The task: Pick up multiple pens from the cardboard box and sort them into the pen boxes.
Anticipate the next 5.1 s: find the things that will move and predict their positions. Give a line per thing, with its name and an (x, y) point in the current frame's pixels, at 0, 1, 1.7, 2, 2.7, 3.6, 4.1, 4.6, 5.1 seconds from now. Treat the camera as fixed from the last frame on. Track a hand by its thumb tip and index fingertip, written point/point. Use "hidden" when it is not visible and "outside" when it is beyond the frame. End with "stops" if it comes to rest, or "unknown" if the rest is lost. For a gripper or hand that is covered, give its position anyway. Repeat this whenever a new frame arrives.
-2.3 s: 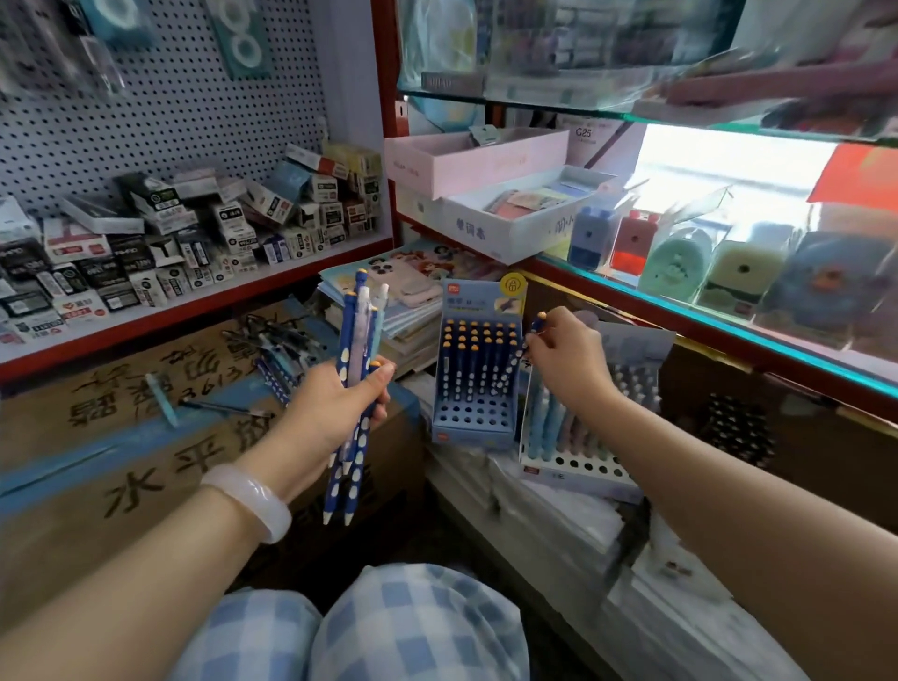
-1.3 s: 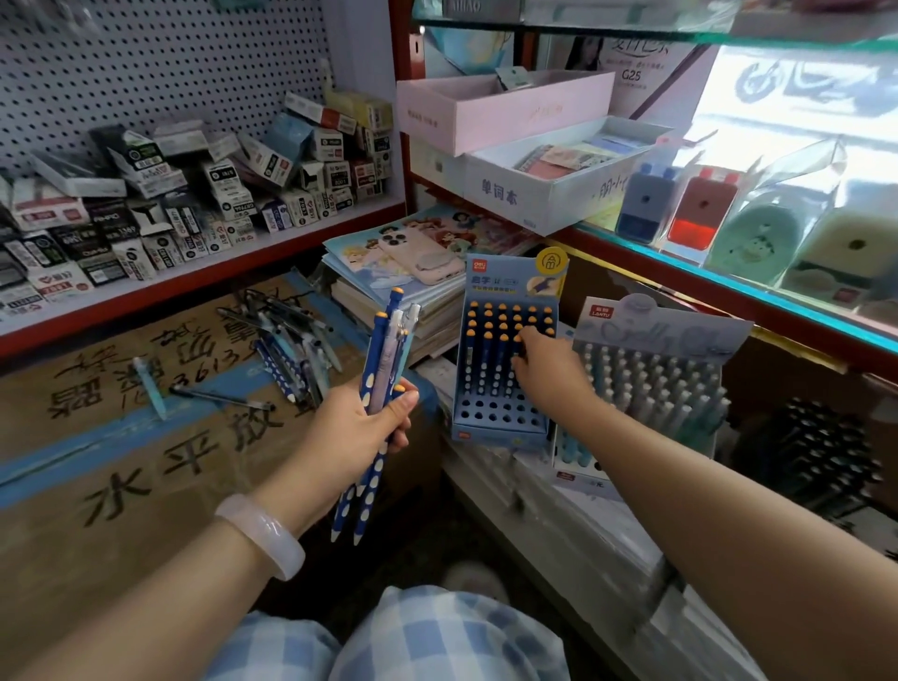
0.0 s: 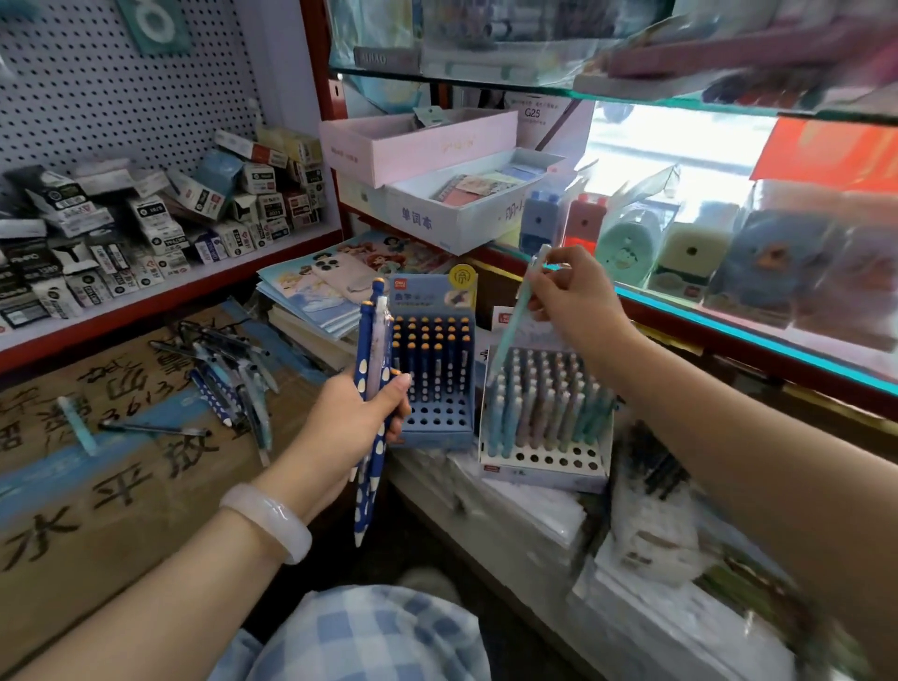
bunch of mostly blue pens: (372, 400) (441, 404) (438, 408) (386, 400) (322, 418) (329, 422) (348, 430) (331, 433) (327, 429)
pastel teal pen: (516, 316) (603, 407) hidden hidden hidden hidden hidden hidden hidden
blue dotted pen: hidden hidden hidden (418, 457) (465, 354) (454, 370) hidden hidden hidden
blue dotted pen: hidden hidden hidden hidden (339, 417) (350, 425) (369, 428) (479, 348) (466, 366)
blue dotted pen: hidden hidden hidden hidden hidden hidden hidden (336, 513) (343, 491)
pastel pink pen: (376, 358) (446, 365) (440, 367) (376, 358) (315, 379) (331, 386) (355, 387) (335, 400) (325, 401)
left hand: (404, 374)/(406, 397) (470, 383)/(470, 402) (467, 381)/(474, 406) (412, 366)/(427, 384) (348, 379)/(349, 391) (365, 391)/(365, 397) (388, 404)/(391, 403) (364, 416)/(370, 422) (355, 418)/(363, 415)
right hand: (532, 268)/(537, 258) (605, 380)/(608, 367) (510, 400)/(496, 393) (430, 428)/(421, 435) (461, 344)/(469, 335) (447, 352)/(458, 346) (379, 359)/(380, 379) (490, 312)/(491, 299) (474, 334)/(475, 325)

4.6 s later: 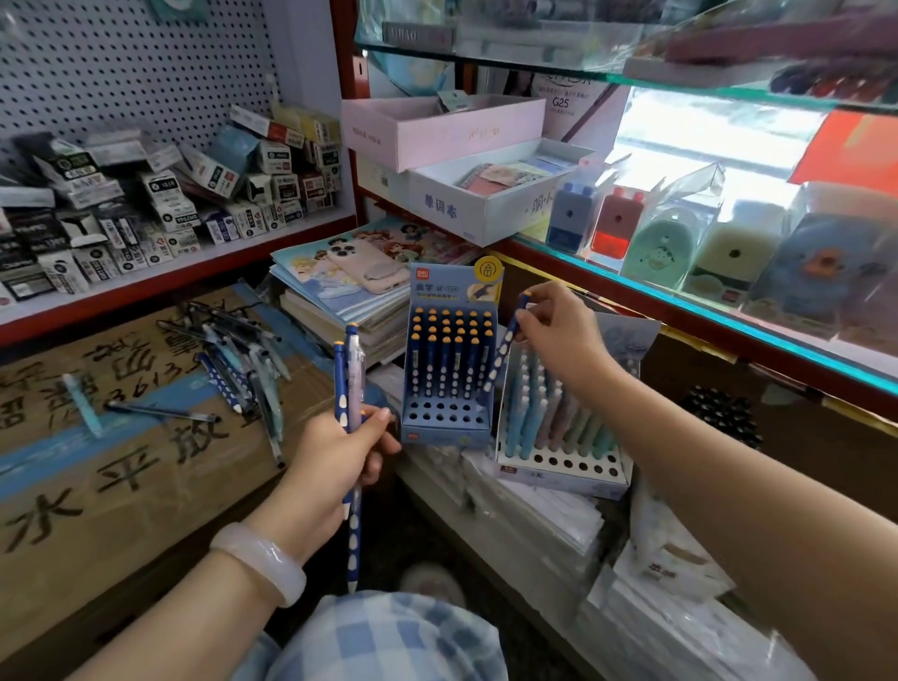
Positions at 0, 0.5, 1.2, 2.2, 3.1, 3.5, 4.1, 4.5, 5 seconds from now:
bunch of mostly blue pens: (349, 428) (345, 423) (336, 415) (296, 407) (341, 418) (353, 420) (468, 372) (484, 385) (492, 401)
blue dotted pen: (505, 345) (489, 363) (472, 366) hidden hidden hidden hidden hidden hidden
blue dotted pen: (354, 513) (360, 489) (370, 498) (449, 380) (427, 397) hidden hidden hidden hidden
pastel pink pen: (355, 393) (344, 393) (336, 394) (299, 399) (353, 405) (373, 408) (567, 396) (568, 422) (564, 430)
blue dotted pen: hidden hidden hidden hidden hidden hidden (484, 351) (498, 365) (513, 377)
left hand: (384, 411)/(391, 418) (373, 413)/(383, 410) (371, 392)/(378, 390) (334, 383)/(334, 391) (349, 402)/(358, 392) (365, 410)/(376, 401) (467, 379)/(486, 379) (493, 389)/(511, 377) (498, 405)/(512, 401)
right hand: (520, 308)/(520, 294) (499, 330)/(500, 321) (475, 351)/(476, 328) (448, 373)/(455, 370) (427, 388)/(426, 393) (376, 367)/(375, 375) (581, 368)/(578, 361) (571, 404)/(573, 408) (558, 425)/(566, 432)

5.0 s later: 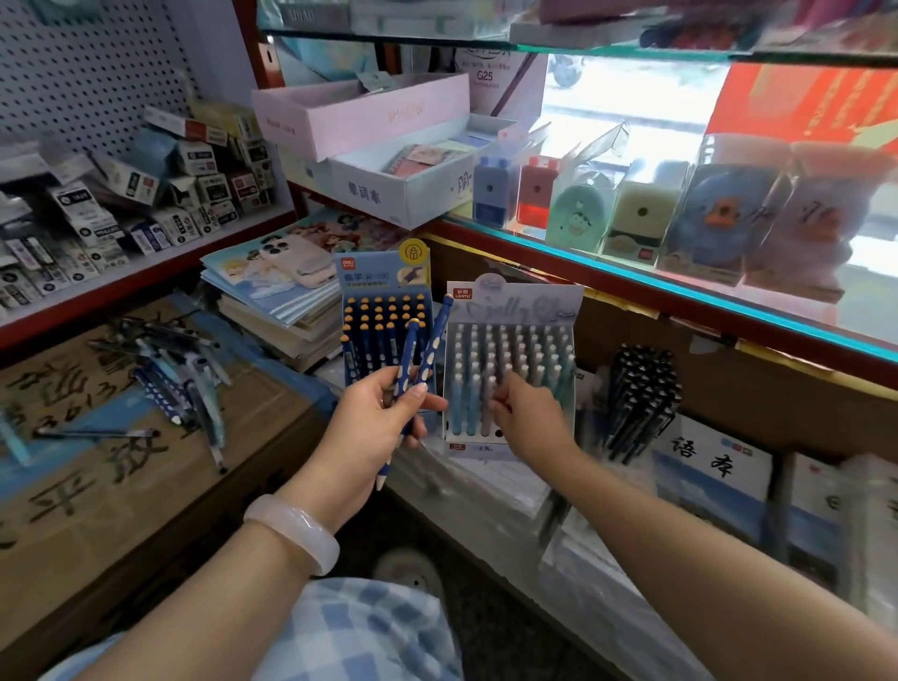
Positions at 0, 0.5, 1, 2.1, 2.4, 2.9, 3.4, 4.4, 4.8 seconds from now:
bunch of mostly blue pens: (413, 379) (379, 396) hidden hidden hidden hidden hidden hidden hidden
blue dotted pen: (431, 354) (417, 359) (392, 338) (378, 370) hidden hidden hidden hidden hidden
blue dotted pen: hidden hidden (271, 396) (255, 396) (304, 403) (408, 345) (382, 355) hidden hidden
left hand: (420, 383)/(431, 378) (404, 390)/(412, 380) (283, 363)/(305, 359) (253, 385)/(264, 381) (300, 389)/(318, 394) (266, 417)/(270, 399) (250, 411)/(256, 394) (88, 461)/(89, 430) (128, 411)/(138, 416)
right hand: (495, 396)/(502, 402) (422, 327)/(420, 343) (394, 308)/(397, 316) (372, 360)/(385, 372) (304, 352)/(307, 365) (409, 324)/(415, 326) (376, 326)/(388, 323) (219, 367)/(224, 351) (224, 345)/(225, 343)

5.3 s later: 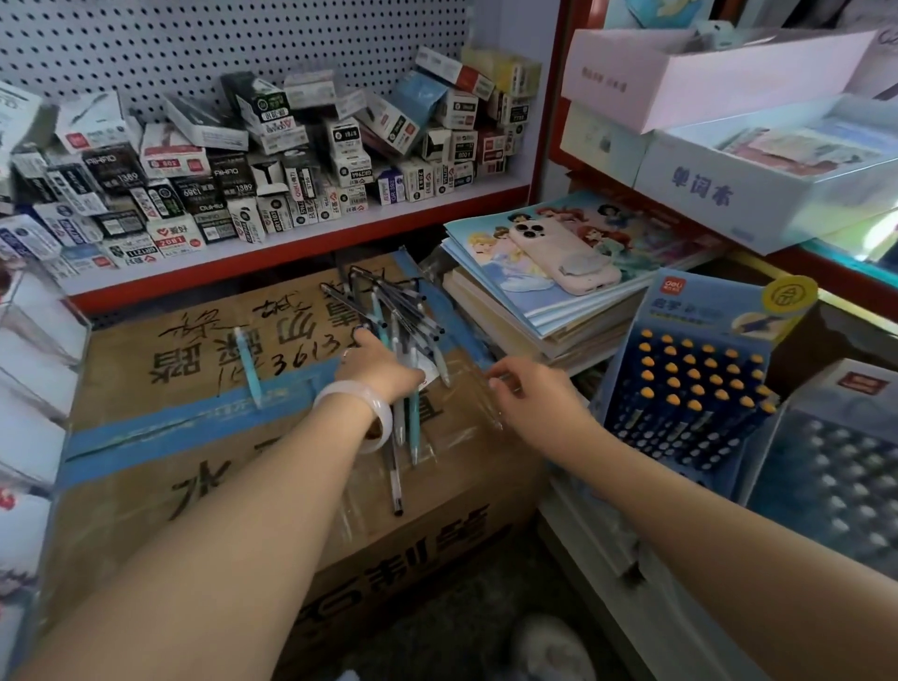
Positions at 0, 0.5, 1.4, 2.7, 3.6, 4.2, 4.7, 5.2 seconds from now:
bunch of assorted pens: (400, 372) (383, 390) (343, 416) outside outside outside outside outside
black gel pen: hidden hidden (269, 581) outside outside outside outside outside
pastel teal pen: hidden hidden (285, 499) outside outside outside outside outside
left hand: (421, 368)/(359, 329) (417, 385)/(380, 369) (377, 428)/(366, 434) outside outside outside outside outside
right hand: (491, 371)/(483, 364) (485, 399)/(481, 379) (489, 388)/(476, 373) outside outside outside outside outside

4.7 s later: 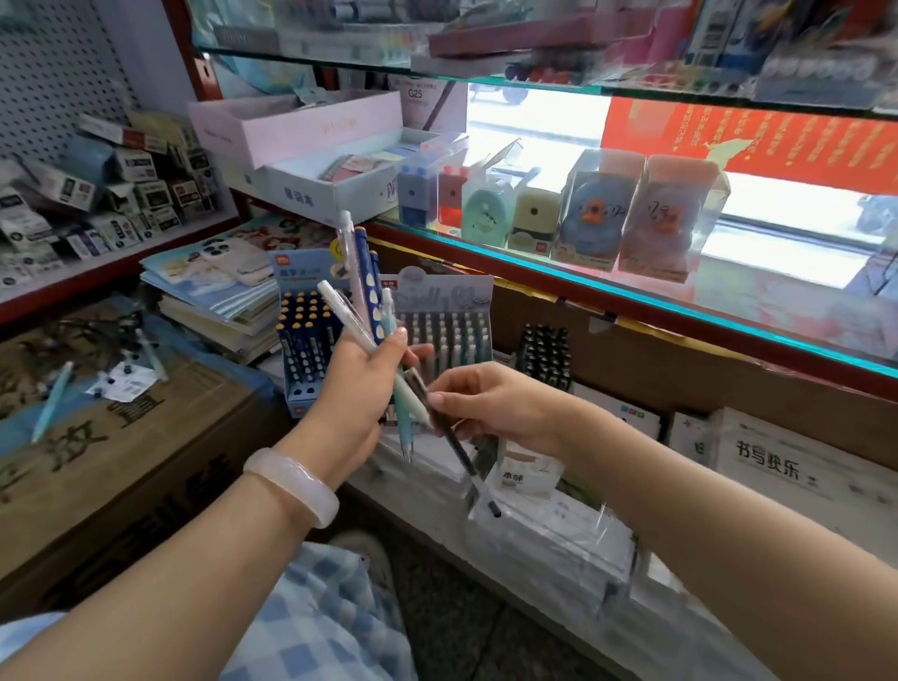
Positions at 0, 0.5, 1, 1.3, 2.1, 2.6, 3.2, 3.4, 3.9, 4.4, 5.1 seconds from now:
bunch of assorted pens: (370, 344) (385, 365) (383, 370) (381, 371) (392, 381) (382, 391) (319, 384) (312, 382) (316, 384) (314, 382) (341, 397)
black gel pen: (455, 444) (546, 374) (532, 383) (526, 384) (522, 396) hidden hidden hidden hidden hidden hidden
pastel teal pen: (398, 379) (404, 398) (399, 405) (397, 405) (403, 421) (380, 439) (469, 352) (478, 350) (481, 364) (480, 368) hidden
pastel pink pen: (354, 274) (376, 294) (376, 301) (373, 301) (393, 315) (395, 327) (316, 341) (313, 336) (317, 336) (315, 335) (352, 340)
left hand: (402, 325)/(397, 330) (410, 352)/(404, 355) (406, 361)/(407, 370) (405, 359)/(406, 369) (419, 373)/(420, 386) (416, 379)/(424, 375) (338, 369)/(344, 371) (330, 370)/(338, 363) (335, 373)/(342, 373) (334, 372)/(341, 372) (367, 385)/(378, 375)
right hand: (427, 400)/(418, 408) (547, 356)/(552, 318) (532, 369)/(537, 346) (527, 370)/(531, 349) (541, 381)/(525, 355) (412, 360)/(406, 368) (490, 314)/(491, 313) (489, 319)/(491, 313) (487, 339)/(491, 341) (489, 346)/(490, 346) (386, 338)/(379, 341)

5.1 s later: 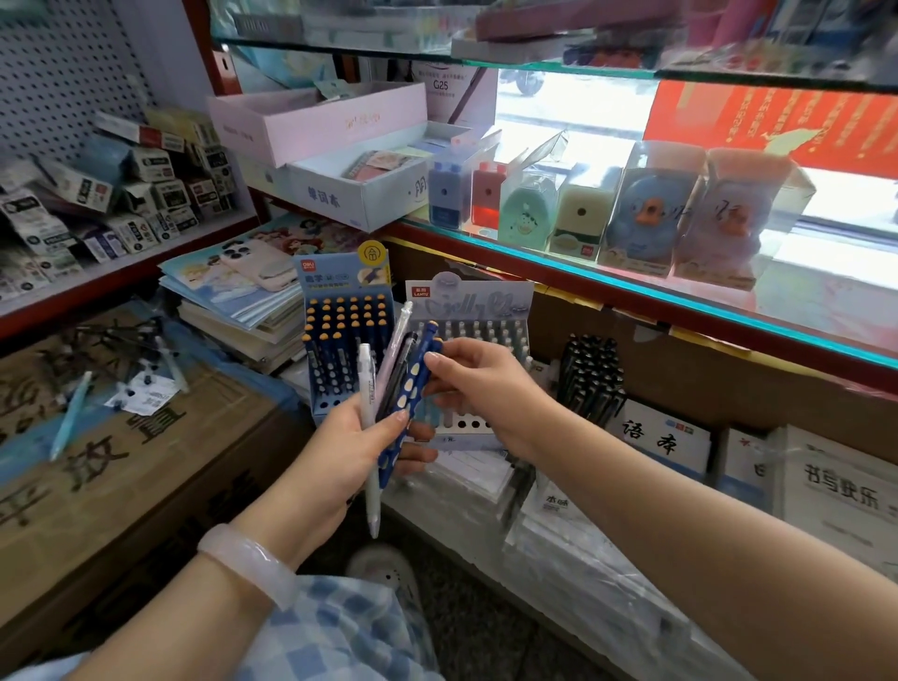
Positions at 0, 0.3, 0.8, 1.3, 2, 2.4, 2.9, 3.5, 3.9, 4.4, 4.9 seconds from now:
bunch of assorted pens: (379, 421) (297, 409) (237, 399) (233, 406) (274, 410) (227, 421) (236, 426) (237, 429) (248, 428) (305, 429) (341, 414)
blue dotted pen: (408, 400) (423, 376) (363, 344) (357, 358) hidden hidden hidden hidden hidden hidden hidden
blue dotted pen: hidden (318, 369) (256, 357) (251, 366) (305, 369) (384, 335) (377, 346) (374, 354) (372, 355) hidden hidden
pastel pink pen: (390, 358) (295, 360) (231, 352) (228, 359) (290, 346) (227, 371) (238, 373) (241, 374) (254, 362) (325, 357) (464, 324)
left hand: (406, 408)/(418, 396) (319, 393)/(327, 380) (262, 374)/(266, 369) (257, 382)/(266, 380) (306, 387)/(313, 380) (250, 396)/(261, 392) (259, 400)/(270, 398) (261, 401)/(273, 399) (274, 394)/(287, 393) (338, 408)/(351, 407) (364, 390)/(382, 391)
right hand: (426, 355)/(418, 358) (451, 325)/(451, 315) (368, 312)/(368, 301) (356, 337)/(356, 327) (308, 322)/(311, 338) (387, 307)/(383, 308) (373, 324)/(381, 322) (369, 332)/(371, 312) (373, 338)/(368, 321) (335, 313)/(329, 328) (472, 274)/(474, 278)

